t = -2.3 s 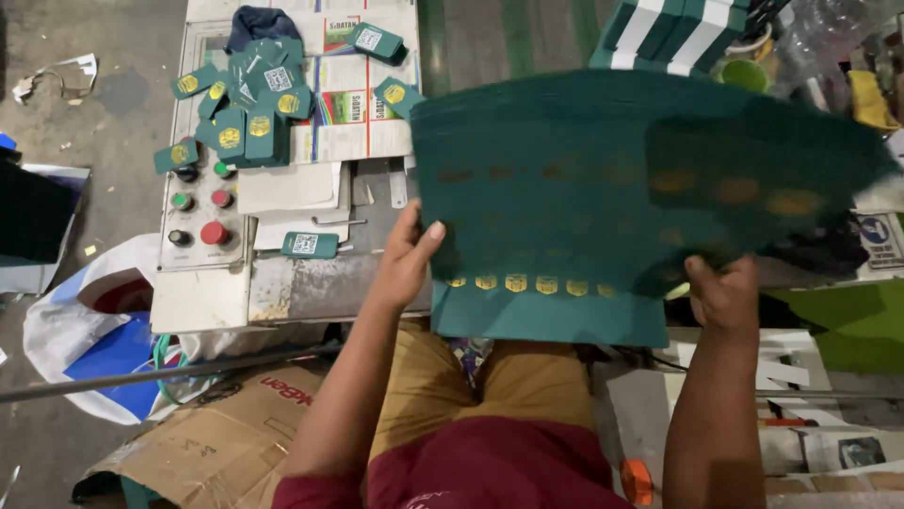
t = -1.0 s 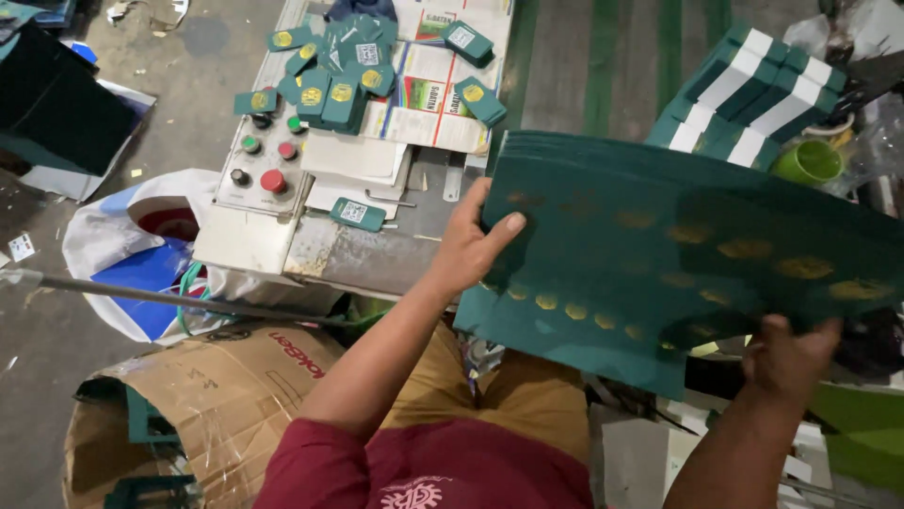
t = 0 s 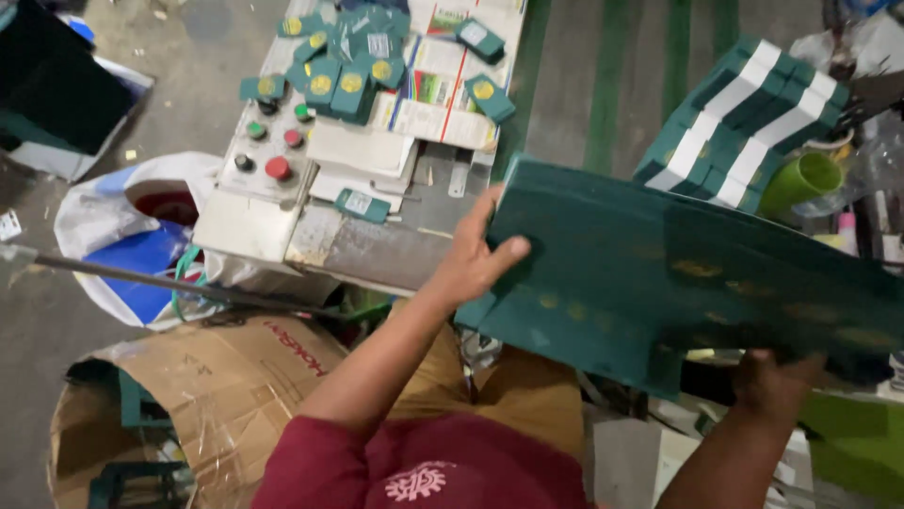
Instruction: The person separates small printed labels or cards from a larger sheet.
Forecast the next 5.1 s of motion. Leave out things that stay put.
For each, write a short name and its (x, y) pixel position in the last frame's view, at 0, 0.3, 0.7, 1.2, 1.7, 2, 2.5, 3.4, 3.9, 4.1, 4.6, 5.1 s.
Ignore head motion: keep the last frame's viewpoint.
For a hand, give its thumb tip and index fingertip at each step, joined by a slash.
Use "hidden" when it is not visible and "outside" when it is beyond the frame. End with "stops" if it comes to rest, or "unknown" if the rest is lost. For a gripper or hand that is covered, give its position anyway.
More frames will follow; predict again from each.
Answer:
stack of large green printed sheets: (664, 276) (657, 280) (656, 257) (660, 262) (657, 288) (651, 282) (634, 262) (589, 270) (606, 269) (611, 259) (607, 256) (576, 266)
left hand: (527, 244)/(518, 192) (527, 245)/(512, 213) (528, 230)/(504, 168) (518, 236)/(509, 205) (512, 248)/(513, 226) (508, 254)/(499, 222) (515, 239)/(510, 204) (506, 244)/(503, 220) (497, 243)/(499, 224) (506, 244)/(505, 218) (518, 219)/(516, 213) (489, 239)/(482, 248)
right hand: (749, 347)/(806, 307) (748, 335)/(792, 313) (752, 338)/(792, 312) (778, 368)/(777, 368) (775, 357)/(786, 332) (744, 336)/(765, 321) (736, 322)/(764, 316) (742, 345)/(731, 330) (733, 342)/(740, 328) (743, 346)/(736, 330) (738, 308)/(757, 302) (666, 306)/(671, 304)

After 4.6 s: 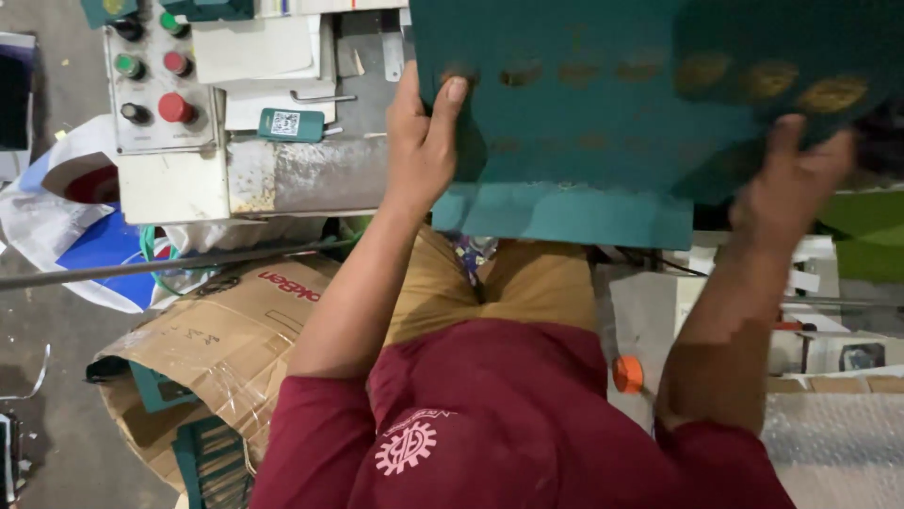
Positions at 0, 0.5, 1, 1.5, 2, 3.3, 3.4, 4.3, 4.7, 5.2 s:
stack of large green printed sheets: (600, 92) (568, 110) (566, 119) (563, 119) (553, 109) (494, 128) (496, 127) (558, 119) (574, 121) (579, 121)
left hand: (460, 79)/(459, 69) (447, 110)/(445, 123) (456, 113)/(440, 133) (459, 115)/(437, 132) (455, 109)/(436, 126) (423, 88)/(459, 108) (424, 88)/(459, 111) outside/(455, 22) outside/(465, 32) outside/(474, 30)
right hand: (793, 111)/(823, 95) (692, 129)/(699, 125) (677, 140)/(690, 135) (651, 8)/outside outside outside outside outside outside outside

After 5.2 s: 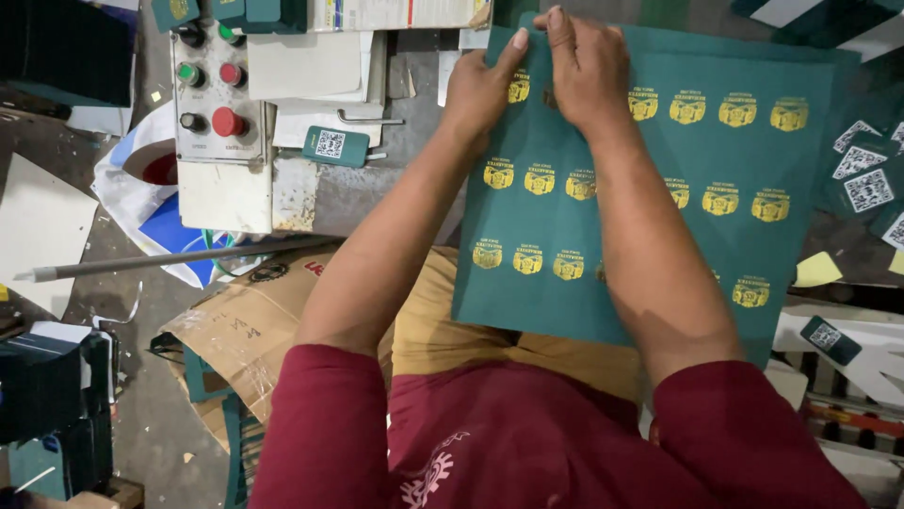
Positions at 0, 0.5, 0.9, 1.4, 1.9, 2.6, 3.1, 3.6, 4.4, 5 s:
small stack of green cards: hidden hidden hidden (520, 95) (521, 94) (515, 97) (511, 76) (505, 51) (531, 48) (505, 89)
left hand: (525, 37)/(526, 69) (511, 23)/(529, 60) (509, 11)/(525, 64) (516, 11)/(538, 49) (530, 5)/(527, 52) (521, 13)/(537, 26) outside/(520, 11) (513, 41)/(488, 14) (516, 104)/(519, 56) (508, 129)/(505, 98)
right hand: (555, 13)/(539, 24) (562, 15)/(544, 32) (565, 16)/(547, 34) (580, 21)/(552, 31) (568, 19)/(553, 32) (564, 22)/(549, 26) (502, 80)/(532, 59) (543, 29)/(528, 24) outside outside

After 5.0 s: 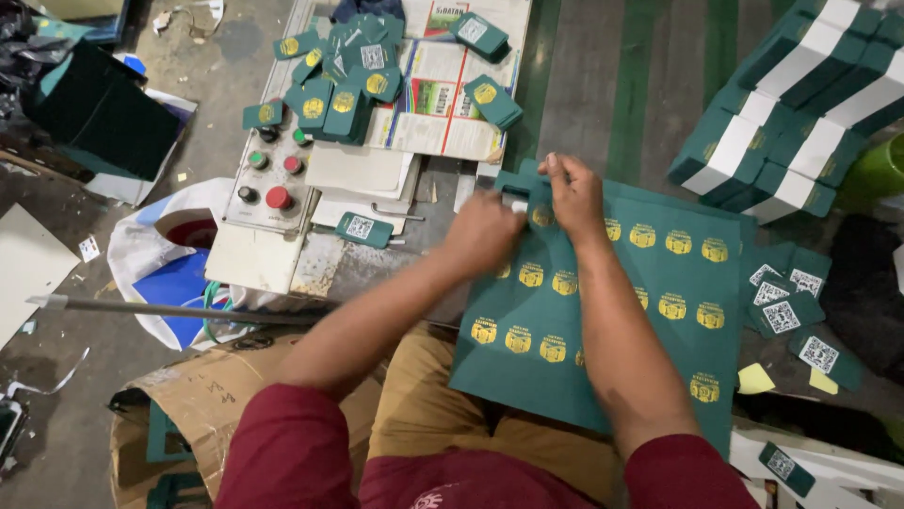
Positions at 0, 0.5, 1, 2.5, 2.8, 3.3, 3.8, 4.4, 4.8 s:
stack of large green printed sheets: (600, 297) (601, 297) (606, 299) (596, 284) (597, 281) (599, 275) (609, 271) (592, 274) (588, 278)
left hand: (510, 242)/(510, 221) (519, 234)/(507, 216) (519, 251)/(516, 232) (535, 255)/(478, 210) (536, 254)/(481, 210) (539, 249)/(481, 205) (539, 246)/(500, 210) (529, 248)/(476, 202) (528, 252)/(474, 205)
right hand: (551, 157)/(545, 166) (546, 160)/(544, 170) (544, 170)/(548, 175) (508, 218)/(516, 188) (509, 225)/(507, 204) (503, 211)/(501, 178) (521, 231)/(519, 205) (499, 191)/(510, 198) (503, 185)/(518, 197)

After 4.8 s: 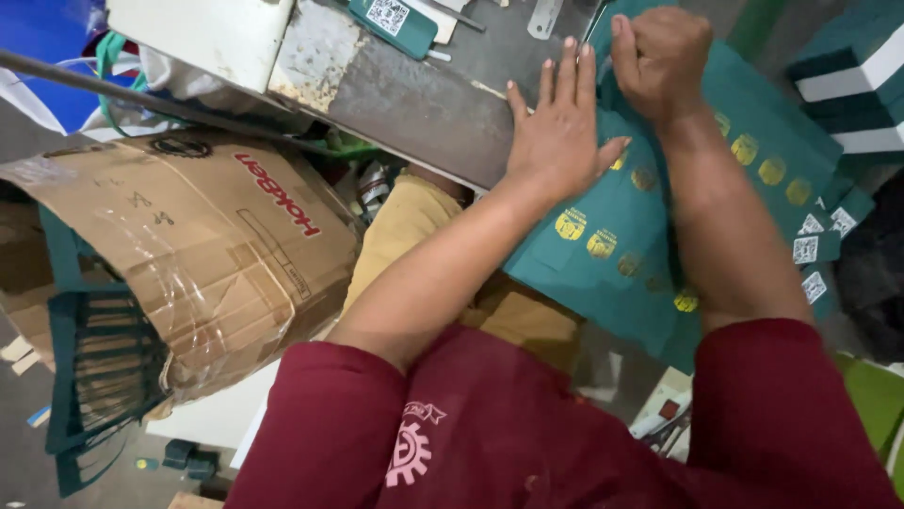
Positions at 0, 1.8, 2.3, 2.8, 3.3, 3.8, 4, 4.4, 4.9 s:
stack of large green printed sheets: (678, 195) (701, 210) (702, 216) (687, 210) (692, 211) (701, 226) stops
small stack of green cards: (613, 88) hidden hidden hidden hidden (678, 182) (671, 178) (683, 226) (691, 241)
left hand: (624, 141)/(582, 42) (643, 146)/(602, 54) (641, 147)/(606, 45) (644, 142)/(606, 44) (642, 149)/(596, 48) (667, 159)/(670, 75) (683, 211)/(693, 123) (658, 236)/(708, 177) (670, 239)/(724, 199)

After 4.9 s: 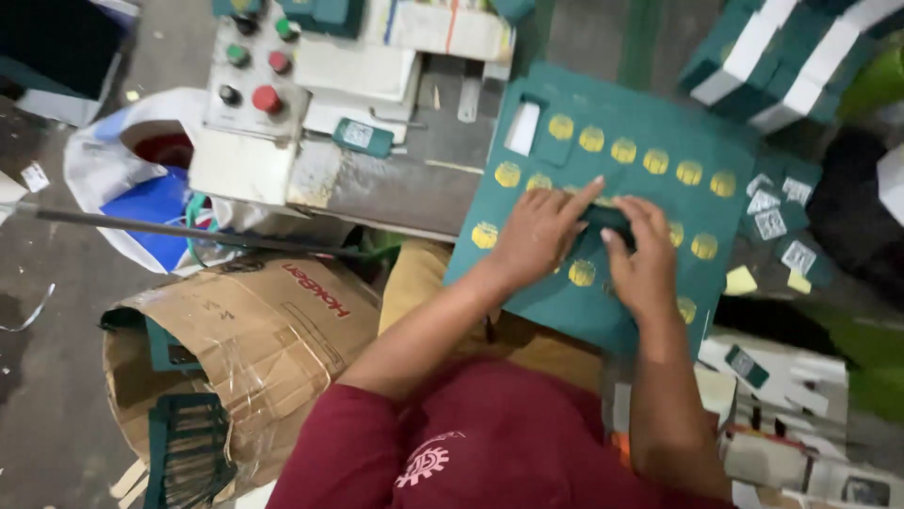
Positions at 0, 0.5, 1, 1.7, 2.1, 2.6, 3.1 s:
small stack of green cards: (603, 222) (594, 215) (595, 218) (604, 224) (596, 217) (588, 228) (576, 224)
left hand: (585, 226)/(600, 180) (571, 225)/(575, 180) (562, 229)/(567, 179) (566, 226)/(581, 178) (569, 218)/(578, 177) (562, 217)/(563, 189) (547, 214)/(554, 204)
right hand: (609, 232)/(619, 197) (600, 227)/(614, 188) (614, 231)/(618, 197) (624, 236)/(633, 201) (617, 234)/(625, 204) (613, 245)/(620, 215) (601, 236)/(603, 211)

